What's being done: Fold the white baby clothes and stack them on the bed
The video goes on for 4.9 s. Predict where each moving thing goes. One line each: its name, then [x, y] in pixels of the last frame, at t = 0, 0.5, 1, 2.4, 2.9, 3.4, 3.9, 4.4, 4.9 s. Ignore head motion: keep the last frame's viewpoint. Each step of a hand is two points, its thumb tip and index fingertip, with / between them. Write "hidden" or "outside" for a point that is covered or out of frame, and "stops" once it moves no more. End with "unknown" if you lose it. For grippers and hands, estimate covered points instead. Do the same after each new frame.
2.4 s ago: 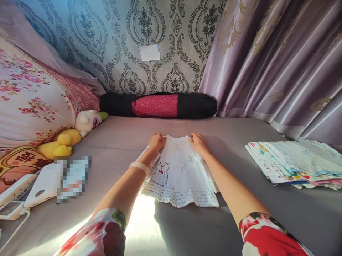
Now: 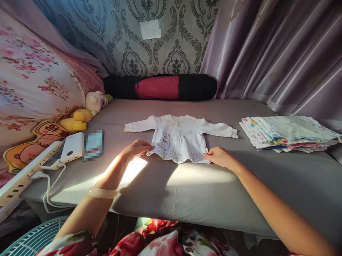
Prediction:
left hand: [155, 148]/[149, 152] [153, 145]/[150, 144] [169, 140]/[166, 131] [166, 116]/[166, 116] [165, 117]/[168, 115] [165, 120]/[168, 116] [166, 134]/[168, 129] [171, 147]/[174, 140] [174, 159]/[173, 160]
right hand: [202, 156]/[212, 161] [206, 149]/[209, 153] [188, 141]/[192, 132] [192, 119]/[190, 117] [189, 117]/[188, 118] [189, 118]/[190, 116] [183, 137]/[183, 130] [183, 149]/[181, 140] [182, 157]/[183, 162]

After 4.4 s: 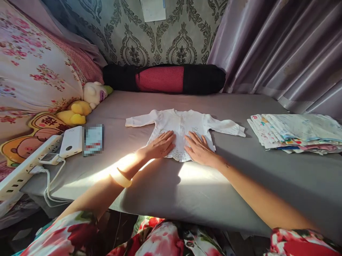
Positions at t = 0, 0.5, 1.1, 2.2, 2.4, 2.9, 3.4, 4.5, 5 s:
left hand: [174, 144]/[177, 136] [177, 158]/[176, 158] [175, 148]/[176, 152] [196, 133]/[198, 130] [202, 127]/[203, 123] [206, 127]/[205, 118] [207, 128]/[206, 117] [203, 123]/[204, 116] [173, 118]/[175, 114]
right hand: [186, 146]/[184, 137] [186, 155]/[187, 161] [186, 153]/[182, 158] [238, 128]/[233, 124] [240, 130]/[239, 127] [238, 127]/[239, 127] [247, 108]/[246, 106] [209, 106]/[209, 105] [198, 106]/[200, 108]

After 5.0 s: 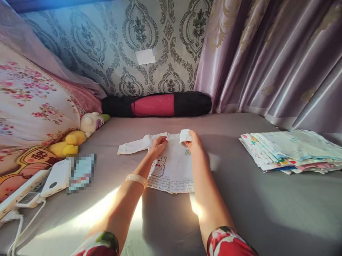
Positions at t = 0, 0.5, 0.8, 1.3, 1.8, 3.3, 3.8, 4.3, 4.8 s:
right hand: [187, 130]/[189, 132] [171, 136]/[168, 138] [172, 143]/[172, 138] [186, 141]/[192, 137] [190, 136]/[188, 135] [180, 140]/[186, 135] [185, 140]/[191, 135] [181, 139]/[186, 134] [179, 140]/[185, 134]

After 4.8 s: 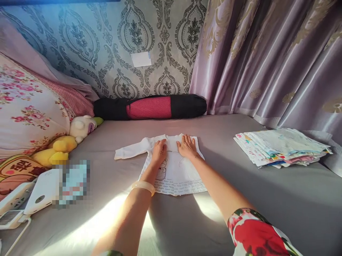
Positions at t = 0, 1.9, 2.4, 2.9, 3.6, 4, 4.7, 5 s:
left hand: [164, 146]/[167, 141] [128, 144]/[128, 142] [125, 149]/[115, 149] [122, 129]/[119, 128] [148, 127]/[147, 127] [160, 134]/[159, 134] [164, 145]/[160, 141] [166, 144]/[161, 141]
right hand: [178, 142]/[183, 136] [154, 144]/[154, 138] [152, 146]/[154, 139] [150, 146]/[154, 139] [155, 142]/[153, 137] [179, 138]/[176, 139] [178, 143]/[177, 140] [184, 140]/[183, 137]

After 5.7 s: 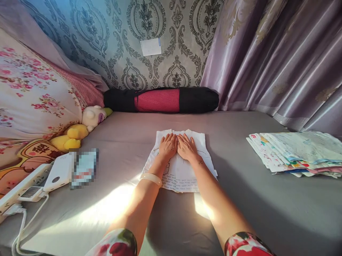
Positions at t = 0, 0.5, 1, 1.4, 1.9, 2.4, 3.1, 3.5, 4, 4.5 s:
left hand: [176, 140]/[176, 135] [173, 138]/[172, 132] [174, 139]/[170, 135] [170, 137]/[165, 132] [169, 136]/[165, 131] [172, 138]/[164, 135] [172, 138]/[165, 134] [176, 140]/[175, 133] [175, 139]/[171, 132] [173, 140]/[170, 134]
right hand: [179, 143]/[176, 136] [179, 141]/[178, 134] [180, 141]/[180, 136] [183, 140]/[185, 133] [184, 139]/[187, 133] [184, 139]/[196, 136] [184, 140]/[193, 133] [183, 140]/[184, 132] [183, 140]/[189, 132] [184, 139]/[187, 132]

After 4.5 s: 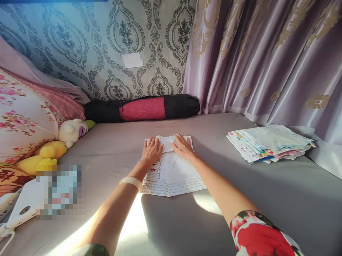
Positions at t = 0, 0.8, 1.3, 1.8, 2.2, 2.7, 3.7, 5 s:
white baby shirt with bear print: [169, 164] [169, 164] [169, 164] [169, 164] [171, 166] [168, 168] [168, 149] [169, 146]
left hand: [162, 145]/[159, 139] [161, 160]/[160, 148] [162, 173]/[163, 162] [141, 174]/[138, 164] [142, 183]/[139, 170] [140, 182]/[142, 179] [147, 149]/[147, 146] [162, 148]/[161, 144]
right hand: [173, 143]/[175, 136] [174, 161]/[171, 150] [176, 175]/[172, 162] [200, 166]/[196, 161] [203, 172]/[201, 168] [201, 176]/[197, 176] [194, 149]/[191, 143] [189, 140]/[186, 140]

